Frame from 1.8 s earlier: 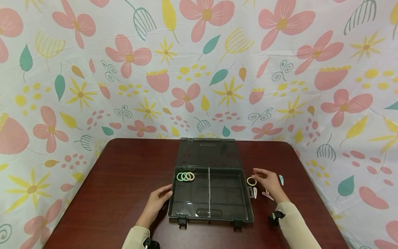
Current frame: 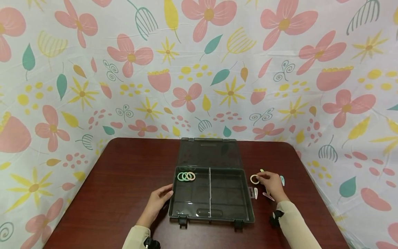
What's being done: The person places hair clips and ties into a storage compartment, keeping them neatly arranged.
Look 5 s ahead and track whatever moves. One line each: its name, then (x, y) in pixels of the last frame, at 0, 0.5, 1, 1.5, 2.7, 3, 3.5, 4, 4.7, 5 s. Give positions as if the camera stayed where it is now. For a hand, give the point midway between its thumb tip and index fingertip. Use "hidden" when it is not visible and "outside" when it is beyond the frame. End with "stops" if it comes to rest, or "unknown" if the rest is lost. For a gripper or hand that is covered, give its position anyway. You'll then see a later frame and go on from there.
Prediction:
pale yellow hair tie: (255, 179) (258, 172) (250, 164) (234, 163) (198, 169) (196, 171) (194, 172) (193, 173) stops
right hand: (264, 176) (268, 169) (261, 161) (244, 161) (208, 168) (205, 170) stops

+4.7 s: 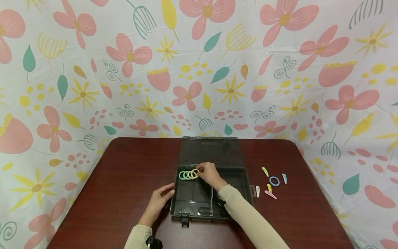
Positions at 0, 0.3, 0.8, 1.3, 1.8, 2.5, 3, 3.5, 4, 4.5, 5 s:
right hand: (203, 171) (204, 171) (212, 166) (232, 161) (258, 160) (281, 169) (283, 177) stops

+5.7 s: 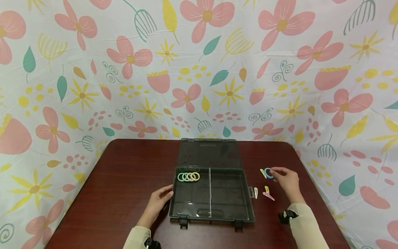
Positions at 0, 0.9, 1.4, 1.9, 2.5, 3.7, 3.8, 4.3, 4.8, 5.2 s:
blue hair tie: (269, 173) (239, 165) (221, 167) (207, 169) (200, 171) (198, 175) stops
right hand: (278, 169) (248, 161) (229, 164) (216, 166) (207, 169) (203, 173) (204, 173) (211, 167) (222, 164) (239, 162)

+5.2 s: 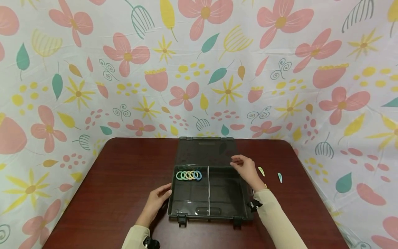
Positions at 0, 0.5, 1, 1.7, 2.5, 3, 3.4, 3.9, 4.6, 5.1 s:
white hair clip: (254, 190) (254, 190) (254, 190) (255, 189) (255, 186) (256, 178) (253, 168) (237, 163) (217, 169) (211, 174)
right hand: (237, 161) (257, 165) (262, 181) (261, 188) (263, 186) (264, 177) (260, 167) (245, 163) (224, 168) (218, 173)

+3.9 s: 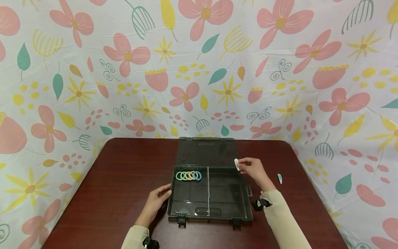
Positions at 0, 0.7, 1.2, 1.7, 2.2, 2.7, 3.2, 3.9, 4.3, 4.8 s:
white hair clip: (237, 164) (217, 169) (211, 174) (211, 178) stops
right hand: (245, 163) (224, 168) (217, 174) (217, 178) (217, 178) (217, 178) (222, 172) (255, 163) (269, 171) (275, 185)

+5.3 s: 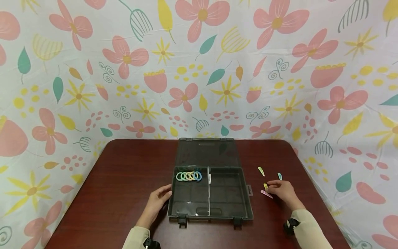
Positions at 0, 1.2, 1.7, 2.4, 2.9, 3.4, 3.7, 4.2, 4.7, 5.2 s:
yellow hair clip: (266, 187) (265, 179) (257, 167) (236, 162) (222, 167) (216, 174) (215, 176) (213, 178) stops
right hand: (274, 187) (272, 178) (264, 166) (243, 161) (229, 166) (223, 173) (222, 175) (220, 177) stops

